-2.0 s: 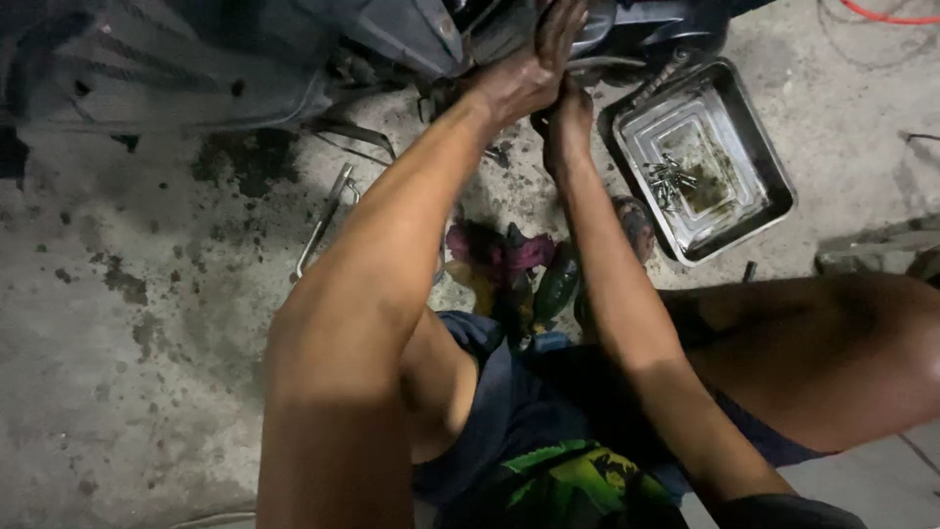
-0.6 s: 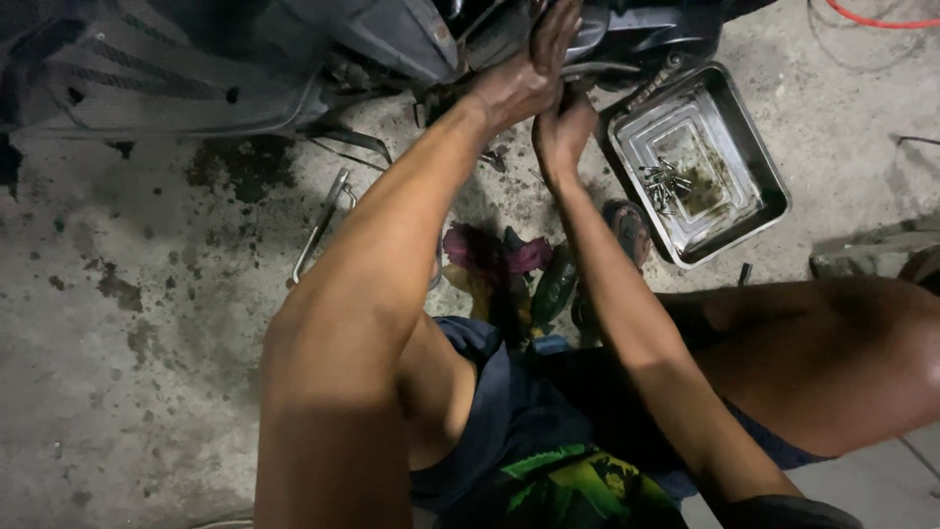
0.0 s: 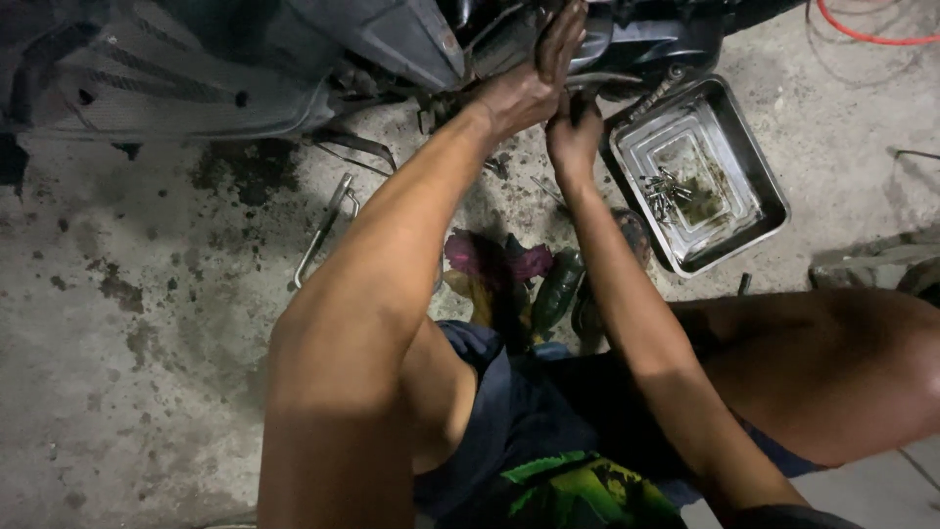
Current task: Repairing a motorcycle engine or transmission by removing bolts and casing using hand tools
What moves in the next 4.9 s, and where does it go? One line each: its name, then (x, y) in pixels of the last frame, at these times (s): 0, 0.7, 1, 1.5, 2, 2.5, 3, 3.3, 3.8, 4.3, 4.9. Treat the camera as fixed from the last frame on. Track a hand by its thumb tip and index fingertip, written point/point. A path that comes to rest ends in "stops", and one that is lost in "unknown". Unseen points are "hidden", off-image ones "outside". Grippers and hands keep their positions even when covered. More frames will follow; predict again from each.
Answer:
long steel bolt: hidden hidden hidden hidden hidden hidden hidden hidden hidden (712, 160) (725, 23)
left hand: (551, 72)/(589, 35) (552, 79)/(584, 39) (547, 108)/(582, 36) (609, 55)/(641, 4) (609, 59)/(645, 7) (596, 89)/(638, 4) (641, 82)/(644, 6) (565, 83)/(575, 31) (566, 85)/(598, 13) (606, 94)/(632, 8) (604, 88)/(631, 3)
right hand: (562, 90)/(555, 103) (587, 89)/(588, 94) (615, 75)/(615, 64) (591, 108)/(589, 90) (613, 106)/(604, 95) (664, 146)/(677, 157) (676, 172)/(678, 186) (655, 185)/(655, 194) (647, 182)/(650, 190) (727, 160)/(718, 164) (727, 46)/(738, 37)

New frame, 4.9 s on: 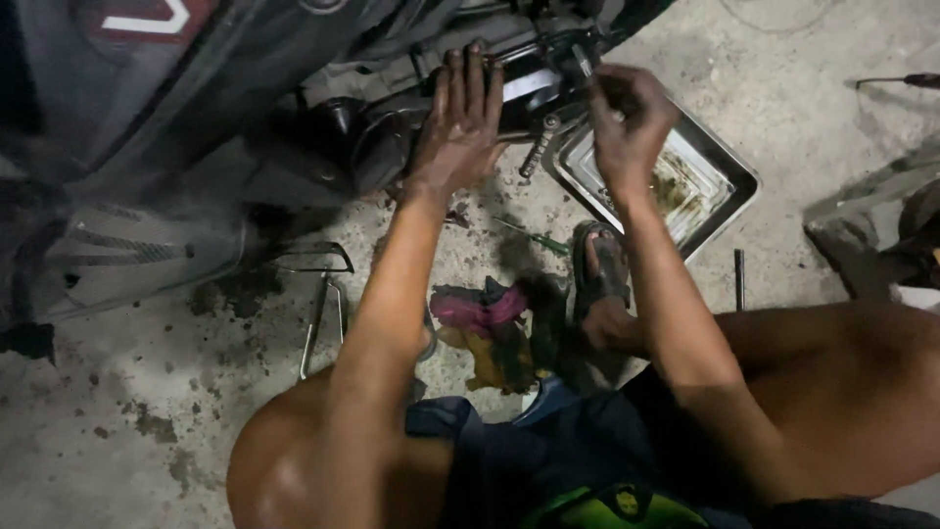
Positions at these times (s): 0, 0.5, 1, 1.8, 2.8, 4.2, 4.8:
long steel bolt: (583, 62) (556, 61) (547, 60) stops
right hand: (594, 81)/(600, 71) (563, 81)/(567, 79) (553, 75)/(558, 73) (553, 67)/(569, 74) (545, 64)/(570, 71) (548, 67)/(569, 80) (548, 68)/(578, 72)

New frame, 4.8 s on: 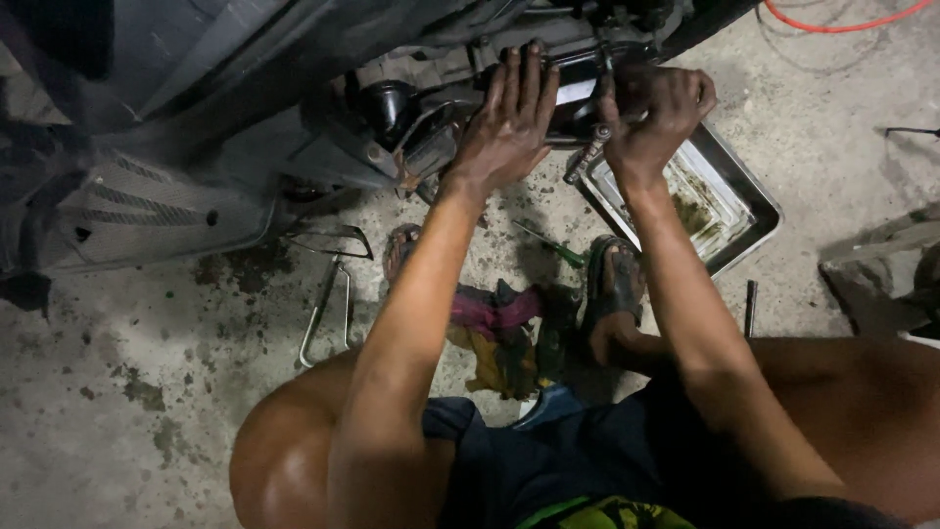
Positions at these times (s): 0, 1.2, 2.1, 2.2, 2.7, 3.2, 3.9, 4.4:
left hand: (552, 143)/(556, 67) (551, 120)/(570, 81) (578, 216)/(545, 197) (554, 203)/(513, 202) (530, 152)/(515, 142) stops
right hand: (607, 77)/(636, 84) (612, 67)/(613, 79) (608, 58)/(627, 89) (605, 65)/(629, 84) (603, 62)/(627, 89) (598, 72)/(613, 79) (598, 61)/(621, 75) (596, 76)/(619, 84)

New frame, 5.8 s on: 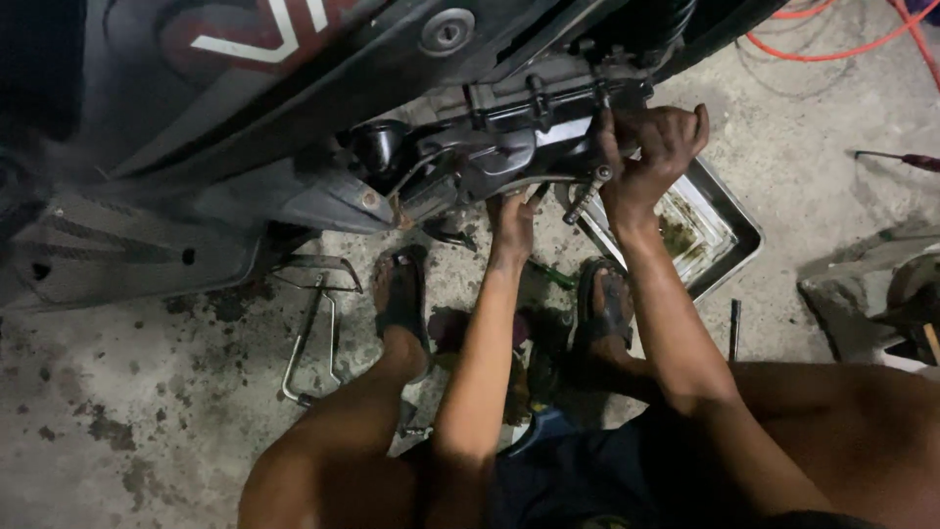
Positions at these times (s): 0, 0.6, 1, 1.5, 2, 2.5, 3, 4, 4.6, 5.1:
left hand: (531, 188)/(515, 174) (544, 176)/(512, 161) (541, 165)/(506, 158) (499, 205)/(514, 190) (548, 210)/(556, 201) (585, 202)/(578, 128) (548, 177)/(574, 77) (548, 167)/(573, 80) (554, 177)/(576, 79) (584, 173)/(576, 87)
right hand: (602, 115)/(620, 130) (614, 111)/(618, 128) (608, 114)/(619, 127) (609, 115)/(624, 124) (610, 115)/(630, 120) (633, 110)/(632, 104) (616, 107)/(640, 117) (624, 112)/(632, 118) (637, 113)/(641, 110) (752, 154)/(745, 130)

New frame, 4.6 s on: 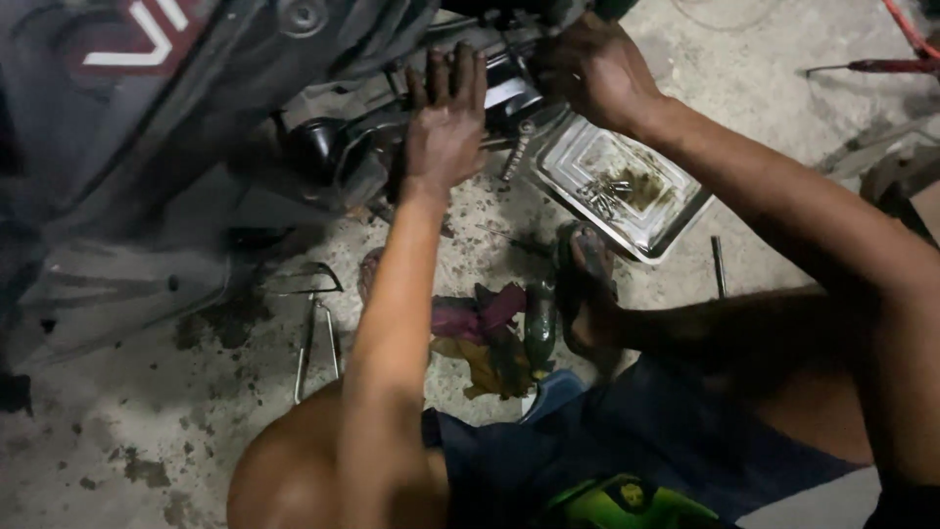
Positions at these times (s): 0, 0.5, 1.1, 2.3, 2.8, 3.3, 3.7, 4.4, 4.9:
T-handle socket wrench: (718, 267) (718, 267) (718, 267) (732, 238) (681, 225) (583, 199) (584, 193) (575, 201) (575, 196)
left hand: (486, 152)/(478, 55) (504, 141)/(479, 62) (480, 154)/(483, 80) (468, 137)/(465, 58) (480, 138)/(474, 50) (481, 148)/(473, 53) (477, 147)/(473, 54) (476, 147)/(471, 54) (518, 220)/(523, 217)
right hand: (539, 74)/(543, 71) (651, 90)/(641, 69) (824, 251)/(827, 242) (764, 301)/(762, 302) (823, 199)/(823, 213) (617, 263)/(626, 272) (611, 250)/(622, 266) (593, 242)/(588, 262) (606, 241)/(592, 249)

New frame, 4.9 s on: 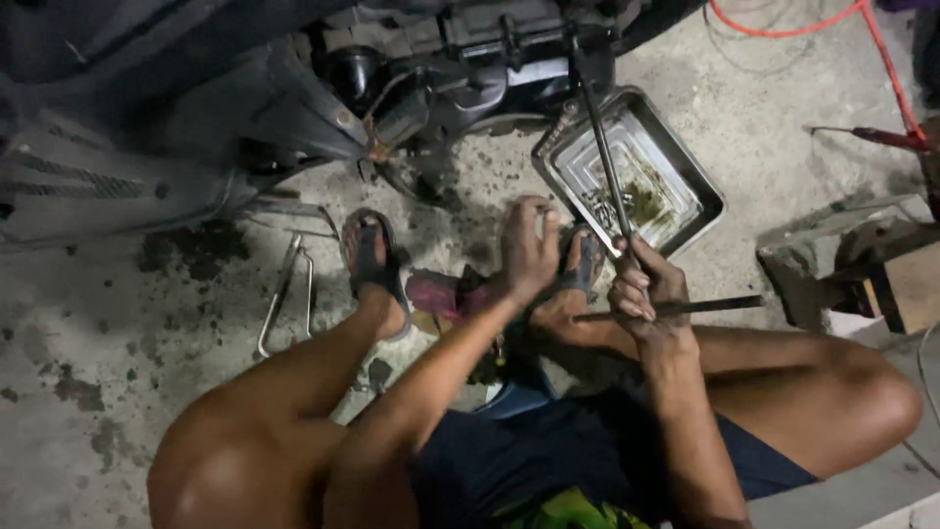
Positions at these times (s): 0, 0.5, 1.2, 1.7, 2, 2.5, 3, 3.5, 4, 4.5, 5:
T-handle socket wrench: (614, 191) (604, 199) (610, 202) (599, 194) (608, 194) (602, 197) (605, 199) (607, 194) (601, 206) stops
left hand: (548, 205)/(552, 204) (609, 159)/(618, 180) (604, 152)/(627, 165) (595, 145)/(611, 163) (602, 141)/(619, 155) (596, 139)/(608, 151) (597, 132)/(611, 147) (606, 134)/(619, 148) (586, 127)/(608, 137) (592, 129)/(600, 134) (588, 135)/(616, 152)
right hand: (634, 241)/(620, 246) (638, 266)/(616, 261) (646, 266)/(624, 267) (613, 335)/(677, 317) (651, 269)/(622, 286) (621, 306)/(630, 292) (652, 279)/(618, 289) (636, 281)/(608, 289) (636, 277)/(623, 279) (611, 349)/(644, 278) (649, 300)/(618, 268)

